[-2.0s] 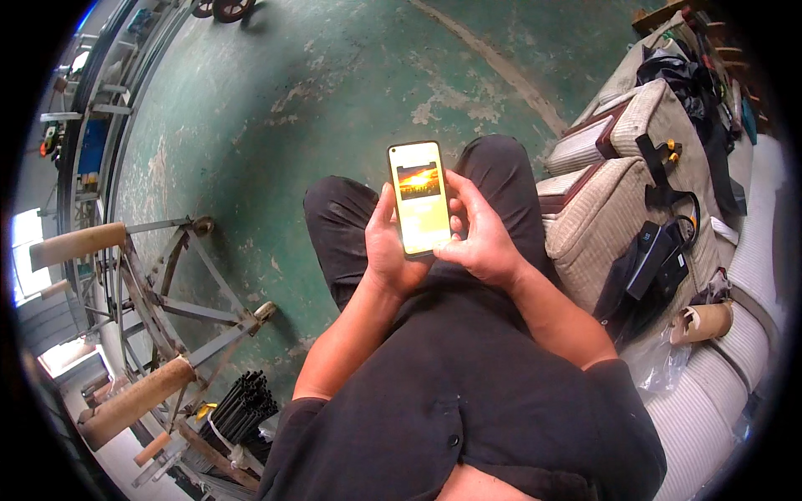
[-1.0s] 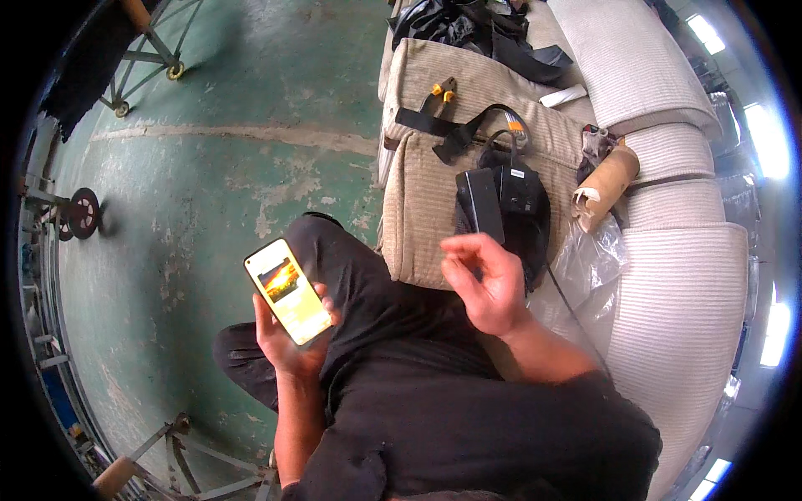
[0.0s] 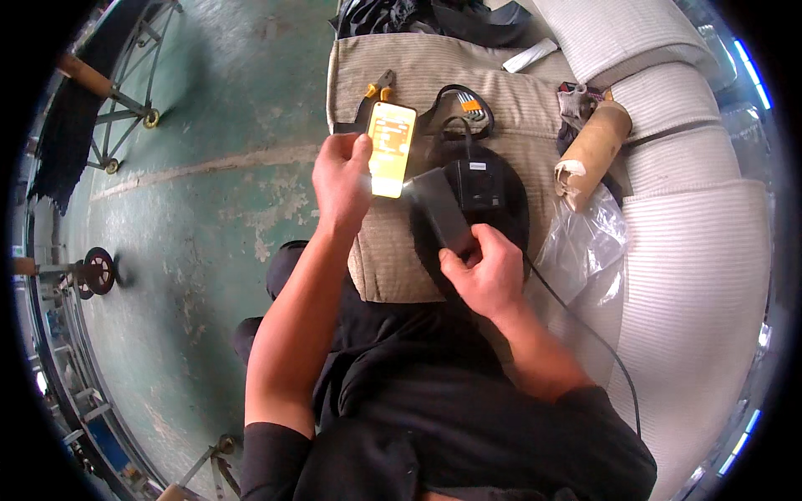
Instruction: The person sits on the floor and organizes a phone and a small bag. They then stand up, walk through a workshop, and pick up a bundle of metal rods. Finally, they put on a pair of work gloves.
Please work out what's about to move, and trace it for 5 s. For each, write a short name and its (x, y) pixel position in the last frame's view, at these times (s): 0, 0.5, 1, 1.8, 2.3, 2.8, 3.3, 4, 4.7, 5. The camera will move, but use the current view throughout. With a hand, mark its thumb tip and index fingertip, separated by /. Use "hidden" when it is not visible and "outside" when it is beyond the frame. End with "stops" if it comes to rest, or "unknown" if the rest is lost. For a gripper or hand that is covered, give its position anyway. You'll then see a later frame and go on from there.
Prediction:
gray power bank: (441, 210) (421, 249) (413, 241) (425, 281) (428, 301) (379, 330) (381, 316) (406, 270) (443, 324) (464, 313)
small black box with white label: (481, 184) (481, 184) (463, 203) (449, 240) (442, 246) (418, 277) (403, 273) (433, 220) (479, 276) (498, 274)
left hand: (363, 138)/(362, 142) (423, 248)/(416, 229) (396, 227)/(421, 223) (423, 256)/(400, 236) (435, 319)/(418, 280) (366, 353)/(391, 289) (350, 331)/(387, 233) (352, 256)/(385, 196) (410, 293)/(437, 247) (449, 257)/(475, 250)
right hand: (447, 254)/(468, 240) (438, 299)/(447, 279) (467, 212)/(491, 191) (440, 244)/(470, 209) (442, 251)/(464, 212) (427, 296)/(443, 239) (466, 217)/(495, 213) (486, 346)/(486, 346) (495, 235)/(505, 231) (507, 231)/(512, 222)

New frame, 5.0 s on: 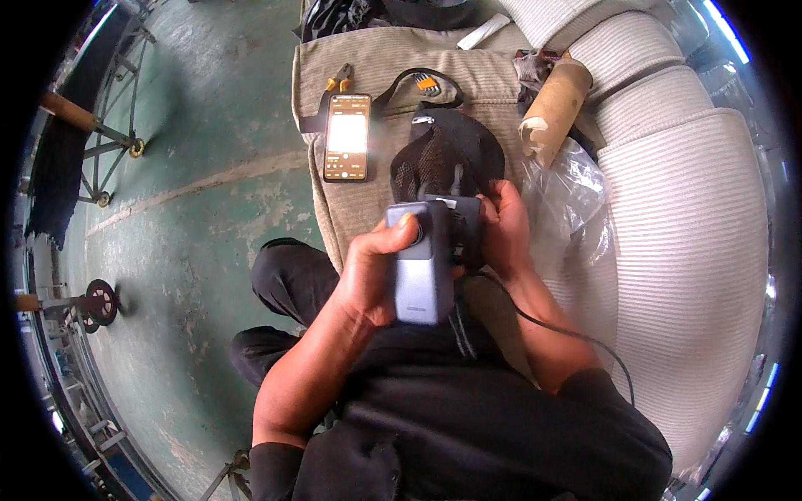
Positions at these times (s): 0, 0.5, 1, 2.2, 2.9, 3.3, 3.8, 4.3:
gray power bank: (419, 263) (428, 208) (436, 228) (469, 194) (466, 178) stops
small black box with white label: (456, 227) (462, 174) hidden (441, 156) stops
black mesh waist bag: (451, 182) (466, 186) (462, 185) (471, 183) (462, 175) (442, 177) (446, 181) (446, 183)
black cable: (564, 331) (564, 331) (564, 331) (564, 331) (564, 331) (564, 331) (552, 313) (540, 293)
left hand: (406, 218)/(439, 214) (423, 155)/(448, 172) (447, 194)/(450, 192) (484, 162)/(462, 159) (420, 183)/(400, 155) (416, 196)/(412, 171) (408, 229)/(420, 208) (412, 239)/(424, 226)
right hand: (477, 198)/(482, 190) (484, 199)/(486, 182) (487, 180)/(499, 178) (515, 227)/(518, 205) (504, 201)/(511, 178) (482, 198)/(491, 151) (479, 287)/(483, 234) (464, 214)/(472, 205)

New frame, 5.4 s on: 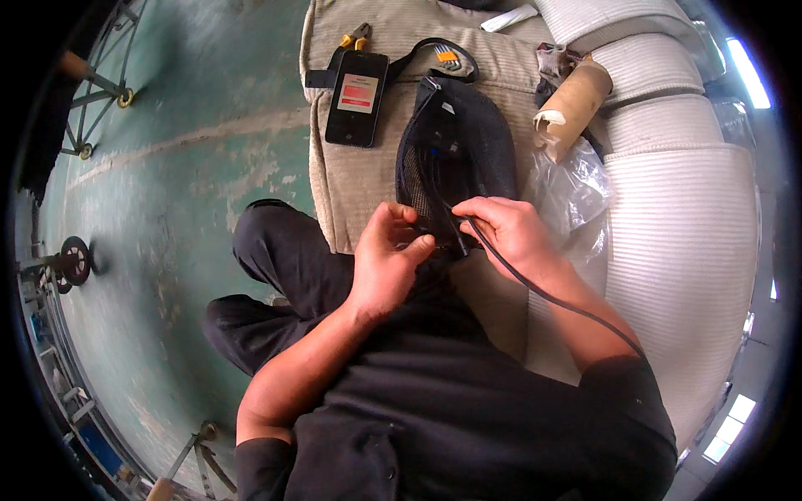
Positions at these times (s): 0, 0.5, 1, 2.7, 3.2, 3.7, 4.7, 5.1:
black mesh waist bag: (456, 163) (445, 160) (433, 162) (385, 171) (383, 170) (378, 170) (361, 210) (364, 222)
black cable: (541, 293) (545, 289) (526, 302) (496, 311) stops
left hand: (430, 239)/(413, 222) (467, 272)/(462, 252) (420, 265)/(412, 264) (343, 270)/(345, 265) (335, 255)/(342, 260) (338, 265)/(342, 253) (314, 254)/(316, 263) (308, 265)/(309, 275)
right hand: (465, 225)/(461, 209) (442, 223)/(436, 210) (433, 224)/(426, 199) (346, 266)/(348, 242) (348, 260)/(340, 242) (349, 262)/(332, 232) (394, 207)/(393, 192) (404, 192)/(400, 176)

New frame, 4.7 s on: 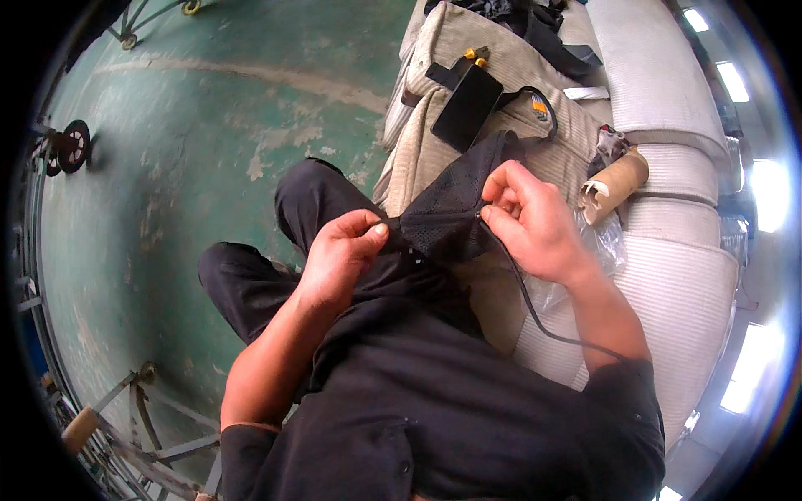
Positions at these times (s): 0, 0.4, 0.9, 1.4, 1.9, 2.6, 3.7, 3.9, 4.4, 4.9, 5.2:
smartphone: (467, 108) (467, 108) (467, 108) (467, 108) (467, 108) (467, 108) (467, 108) (467, 108) (479, 107) (509, 100) (508, 98)
black mesh waist bag: (457, 203) (442, 215) (448, 209) (472, 210) (467, 213) (459, 202) (447, 205) (448, 206) (437, 211) stops
left hand: (386, 226)/(386, 236) (358, 236)/(357, 246) (381, 178)/(380, 159) (489, 168)/(494, 152) (499, 160)/(493, 152) (423, 209)/(423, 202) (362, 253)/(361, 218) (362, 210)/(357, 190) (374, 217)/(370, 207) (352, 245)/(352, 232) (355, 247)/(351, 234)
right hand: (492, 211)/(495, 199) (495, 203)/(495, 189) (522, 165)/(516, 137) (506, 163)/(509, 157) (508, 149)/(504, 152) (502, 151)/(503, 148) (537, 106)/(545, 108) (594, 130)/(608, 128) (459, 112)/(512, 77) (491, 103)/(524, 87) (492, 102)/(519, 81)

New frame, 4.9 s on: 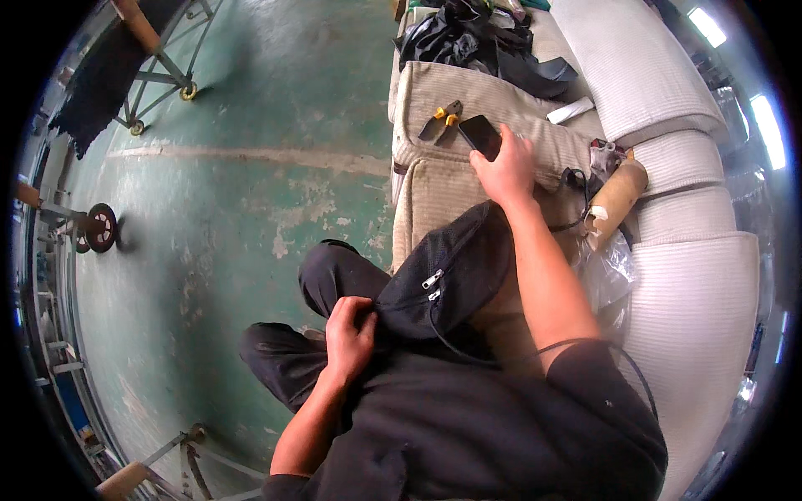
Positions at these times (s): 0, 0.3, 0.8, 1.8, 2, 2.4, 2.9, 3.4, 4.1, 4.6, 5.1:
black mesh waist bag: (445, 272) (445, 272) (444, 272) (445, 272) (446, 271) (447, 272) (447, 271) (447, 270) (460, 276) (463, 265) (475, 240)
left hand: (370, 316)/(367, 304) (372, 317)/(367, 307) (372, 316)/(367, 307) (371, 316)/(366, 307) (371, 316)/(367, 307) (371, 316)/(367, 307) (373, 318)/(368, 306) (374, 330)/(369, 308) (366, 303)/(359, 302) (374, 353)/(374, 340) (344, 386)/(356, 368)
right hand: (475, 154)/(504, 127) (475, 153)/(497, 123) (476, 154)/(497, 123) (472, 142)/(491, 109) (471, 144)/(491, 112) (472, 142)/(492, 111) (471, 142)/(493, 110) (551, 194)/(547, 171) (541, 223)/(549, 227) (628, 211)/(613, 222) (668, 227)/(651, 228)

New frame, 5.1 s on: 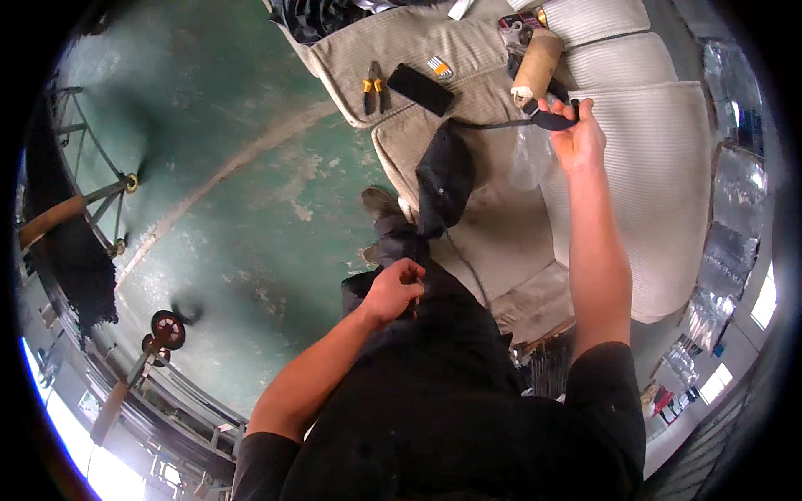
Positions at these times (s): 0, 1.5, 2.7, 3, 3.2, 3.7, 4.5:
black mesh waist bag: (444, 178) (454, 170) (346, 218) (372, 190) hidden hidden hidden
left hand: (422, 289)/(422, 276) (401, 330)/(421, 318) (219, 271)/(219, 259) (299, 359)/(296, 347) (305, 358)/(311, 358) (214, 353)/(225, 352) (81, 261)/(87, 260)
right hand: (588, 100)/(573, 102) (474, 140)/(487, 136) (397, 218)/(412, 217) (417, 244)/(429, 236) (406, 210)/(417, 207) (306, 75)/(318, 83) unknown

